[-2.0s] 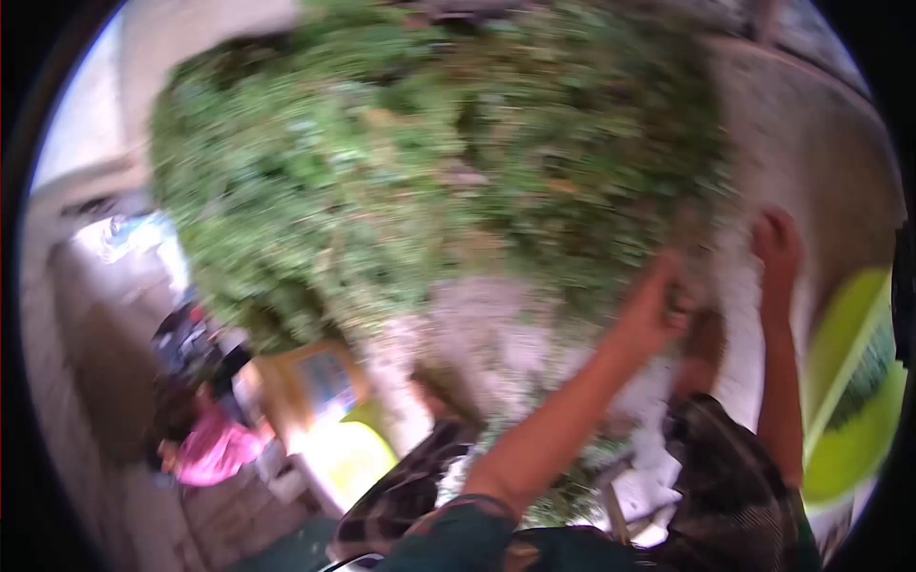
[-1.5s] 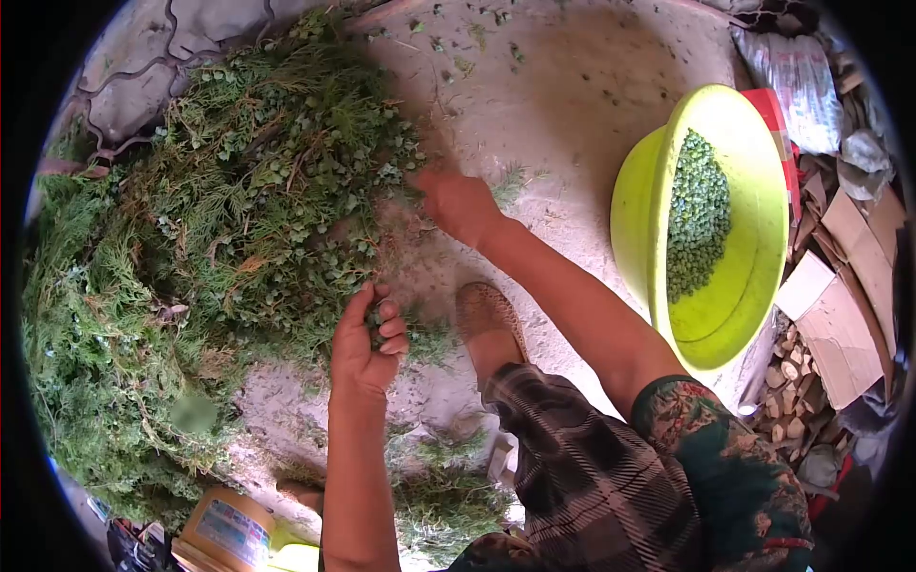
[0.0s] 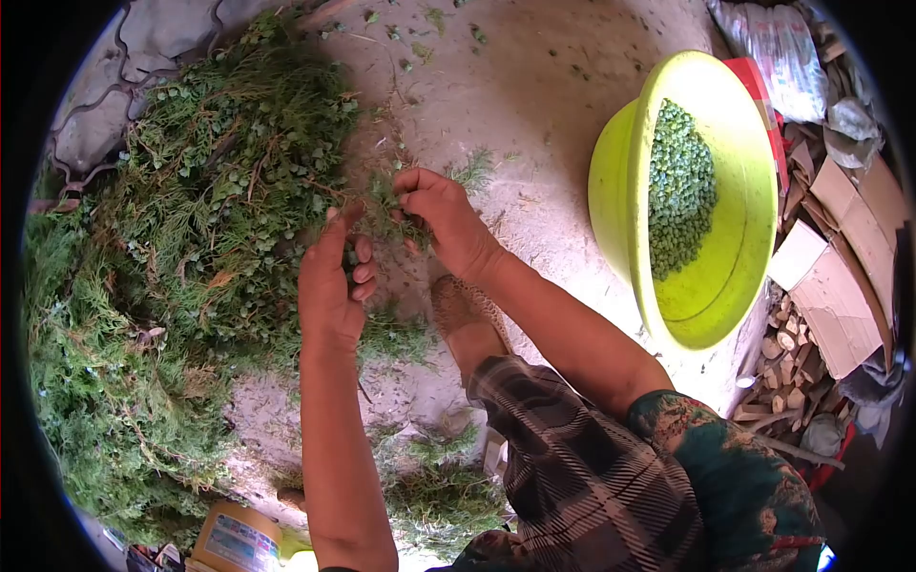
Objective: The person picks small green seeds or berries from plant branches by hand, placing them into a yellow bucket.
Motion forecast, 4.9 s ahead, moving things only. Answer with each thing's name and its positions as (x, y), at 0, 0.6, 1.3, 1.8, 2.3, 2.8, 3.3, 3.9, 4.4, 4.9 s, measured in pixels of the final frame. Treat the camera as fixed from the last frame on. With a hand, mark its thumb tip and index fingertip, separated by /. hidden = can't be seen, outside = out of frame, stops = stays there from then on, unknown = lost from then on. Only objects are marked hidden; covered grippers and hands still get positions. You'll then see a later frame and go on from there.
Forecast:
green cypress sprig: (379, 209) (369, 258) (366, 313) (328, 264) (324, 269) (320, 273) (333, 272) (341, 285) (324, 284) (318, 311)
handful of green berries: hidden hidden hidden (436, 255) hidden hidden hidden hidden (416, 308) (419, 288)
left hand: (342, 216)/(357, 211) (351, 243)/(353, 253) (343, 274)/(345, 284) (294, 268)/(305, 287) (296, 276)/(306, 285) (280, 286)/(294, 292) (308, 291)/(327, 287) (314, 297)/(321, 309) (274, 301)/(287, 292) (256, 321)/(269, 307)
right hand: (406, 195)/(393, 190) (397, 236)/(389, 222) (353, 289)/(352, 274) (427, 209)/(419, 236) (351, 293)/(362, 310) (364, 282)/(372, 301) (346, 303)/(336, 267) (349, 311)/(356, 326) (391, 261)/(373, 298) (422, 225)/(378, 263)

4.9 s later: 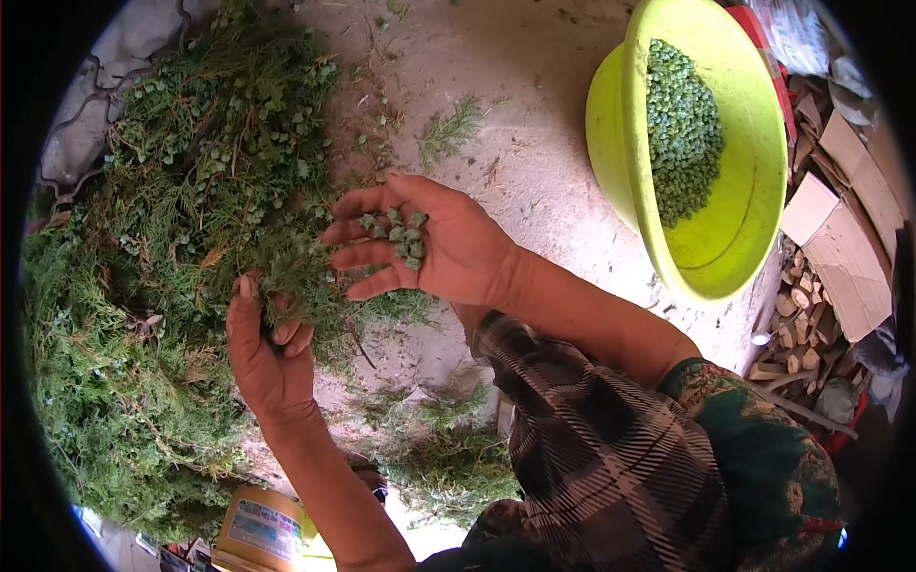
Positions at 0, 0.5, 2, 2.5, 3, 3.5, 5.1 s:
green cypress sprig: (301, 272) (334, 320) (275, 285) (274, 278) (290, 317) (301, 284) (383, 304)
handful of green berries: (399, 235) (693, 148) hidden hidden hidden hidden hidden
left hand: (238, 289)/(251, 274) (263, 311)/(273, 303) (222, 296)/(231, 294) (274, 279)/(285, 292) (231, 304)/(245, 315) (243, 301)/(259, 277) (278, 373)/(287, 371)
right hand: (398, 168)/(354, 212) (612, 154)/(616, 108) (363, 221)/(374, 246) (327, 300)/(318, 267) (377, 223)/(371, 231) (374, 213)/(383, 237) (432, 350)/(441, 340)

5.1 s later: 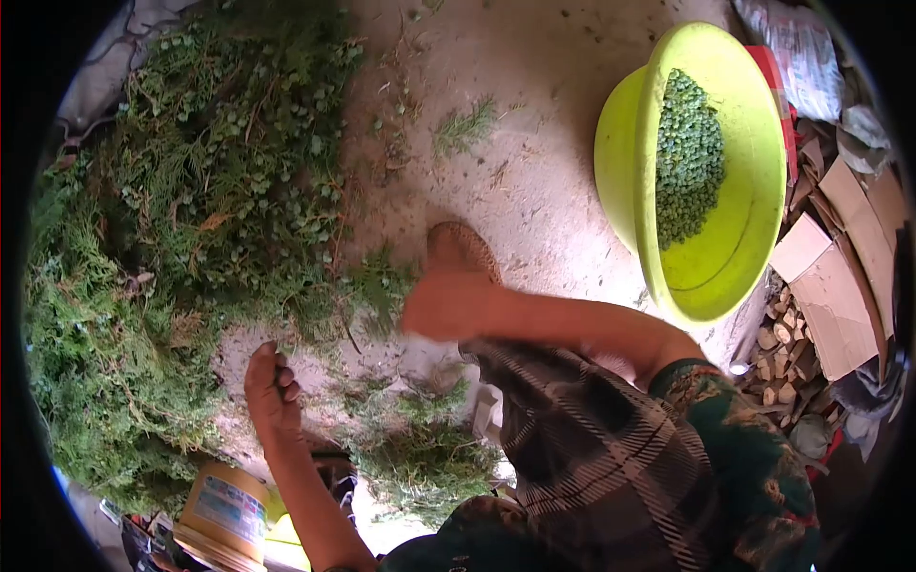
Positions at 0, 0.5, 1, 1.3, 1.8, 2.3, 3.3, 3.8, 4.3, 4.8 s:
handful of green berries: hidden hidden hidden hidden (445, 140) (792, 128) hidden hidden hidden hidden
left hand: (265, 347)/(274, 346) (336, 278)/(337, 280) (380, 122)/(371, 110) (364, 132)/(363, 134) (417, 131)/(431, 120) (270, 291)/(250, 280) (262, 314)/(243, 324) stops
right hand: (423, 339)/(433, 331) (399, 115)/(408, 103) (398, 115)/(405, 117) (395, 142)/(401, 135) (428, 102)/(408, 113) (676, 83)/(666, 54) (367, 208)/(364, 194) (600, 44)/(577, 46) (497, 3)/outside outside

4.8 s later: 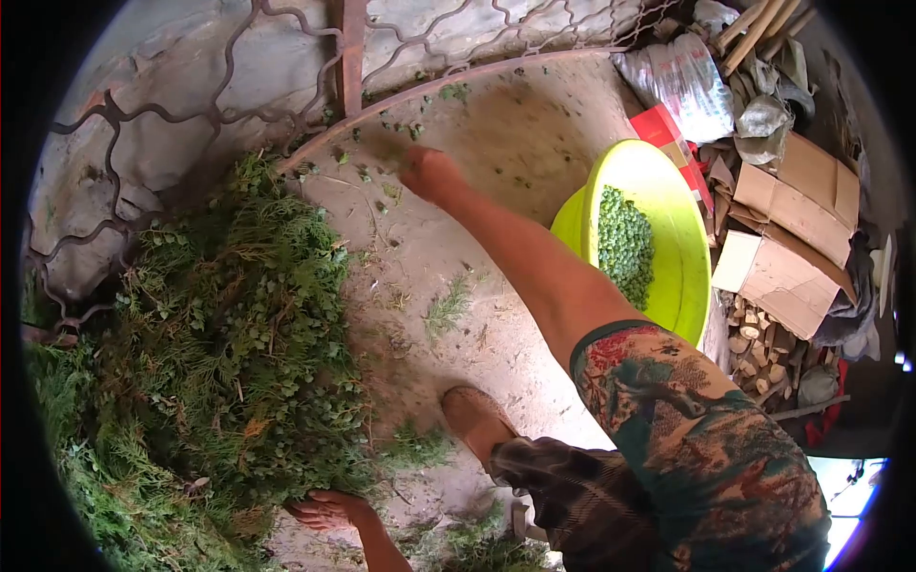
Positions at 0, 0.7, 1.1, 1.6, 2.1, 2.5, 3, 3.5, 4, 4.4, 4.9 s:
right hand: (403, 180)/(408, 159) (357, 178)/(352, 159) (329, 202)/(321, 178) (321, 220)/(305, 203) (338, 161)/(341, 136) (374, 275)/(360, 259) (361, 304)/(349, 285) (507, 178)/(529, 170) (444, 278)/(441, 255) (462, 278)/(472, 257) (402, 330)/(408, 323)

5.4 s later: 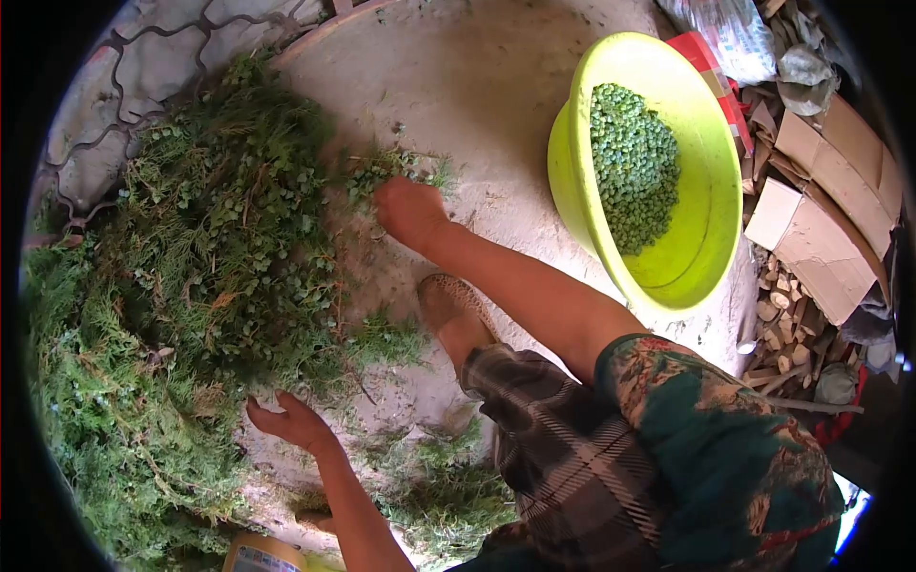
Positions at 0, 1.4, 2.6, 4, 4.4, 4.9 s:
handful of green berries: hidden hidden (477, 267) hidden (477, 290) (467, 272)
left hand: (277, 391)/(250, 393) (387, 369)/(391, 382) (389, 285)/(396, 280) (415, 255)/(414, 254) (395, 248)/(394, 246) (375, 170)/(359, 159)
right hand: (388, 213)/(392, 209) (390, 375)/(376, 361) (459, 250)/(450, 259) (437, 265)/(435, 277) (455, 271)/(449, 285) (456, 246)/(452, 258)

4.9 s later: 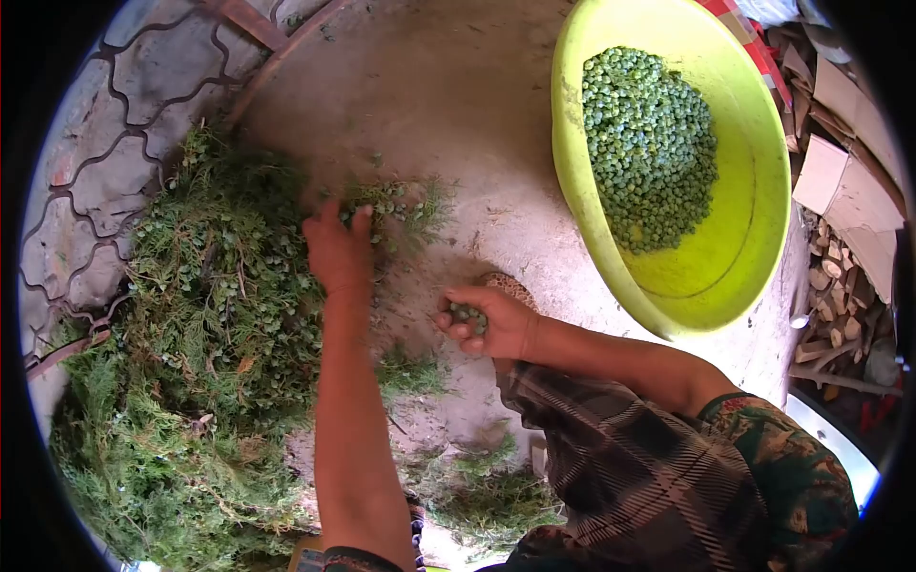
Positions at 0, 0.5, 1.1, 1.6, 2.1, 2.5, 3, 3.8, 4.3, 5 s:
handful of green berries: (467, 317) (467, 283) (448, 293) (459, 300) (461, 292) (461, 294) (469, 275) (466, 286) (468, 297) (735, 170)
left hand: (355, 214)/(338, 205) (351, 229)/(333, 222) (387, 281)/(381, 266) (368, 243)/(357, 231) (383, 261)/(379, 249) (381, 251)/(376, 245) (436, 258)/(430, 244) (392, 243)/(386, 238) (403, 210)/(400, 203) (379, 162)/(372, 149)
right hand: (451, 290)/(449, 304) (454, 258)/(445, 263) (435, 260)/(429, 276) (443, 274)/(443, 293) (451, 264)/(441, 278) (450, 269)/(441, 283) (467, 248)/(452, 257) (462, 258)/(446, 268) (460, 264)/(445, 278) (549, 214)/(517, 250)

